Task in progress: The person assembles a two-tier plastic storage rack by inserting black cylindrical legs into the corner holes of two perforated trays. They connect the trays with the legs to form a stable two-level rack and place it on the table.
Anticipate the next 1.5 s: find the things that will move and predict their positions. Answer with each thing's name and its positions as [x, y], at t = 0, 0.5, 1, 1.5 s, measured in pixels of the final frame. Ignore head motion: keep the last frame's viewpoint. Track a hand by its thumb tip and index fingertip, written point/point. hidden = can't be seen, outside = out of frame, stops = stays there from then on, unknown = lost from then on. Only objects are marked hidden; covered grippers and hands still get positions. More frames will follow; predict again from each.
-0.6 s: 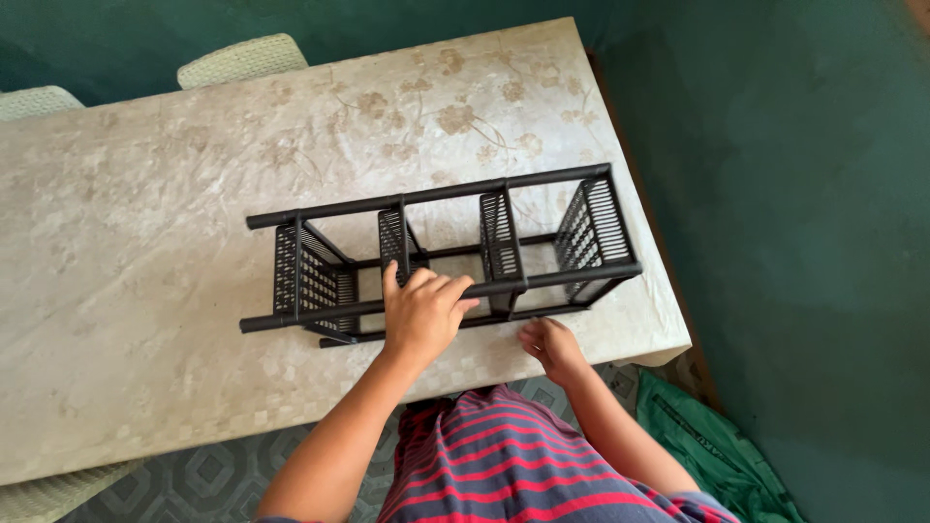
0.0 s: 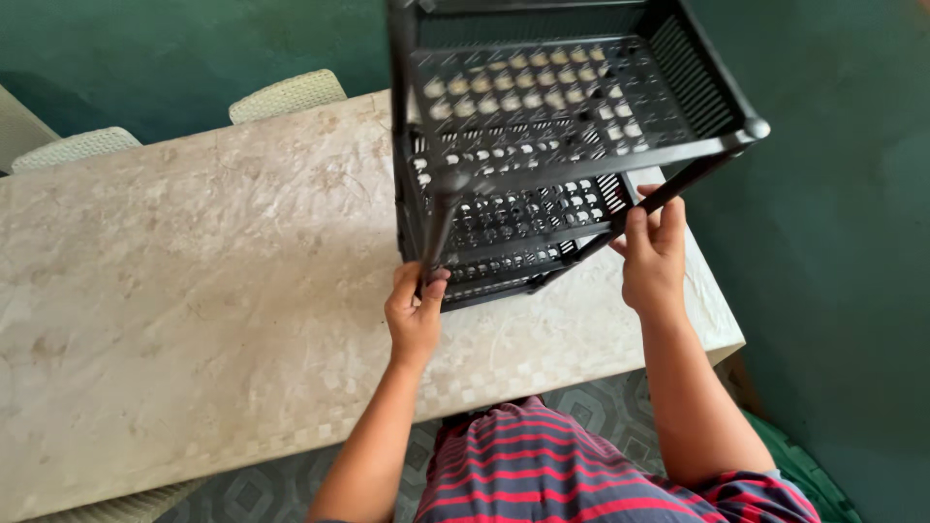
black plastic tiered storage rack: [538, 153] [503, 164] [492, 174] [492, 174]
left hand: [444, 276]/[439, 269] [422, 292]/[424, 285] [420, 311]/[396, 301] [468, 389]/[459, 379]
right hand: [637, 210]/[644, 192] [599, 223]/[603, 202] [535, 293]/[540, 276] [538, 365]/[529, 351]

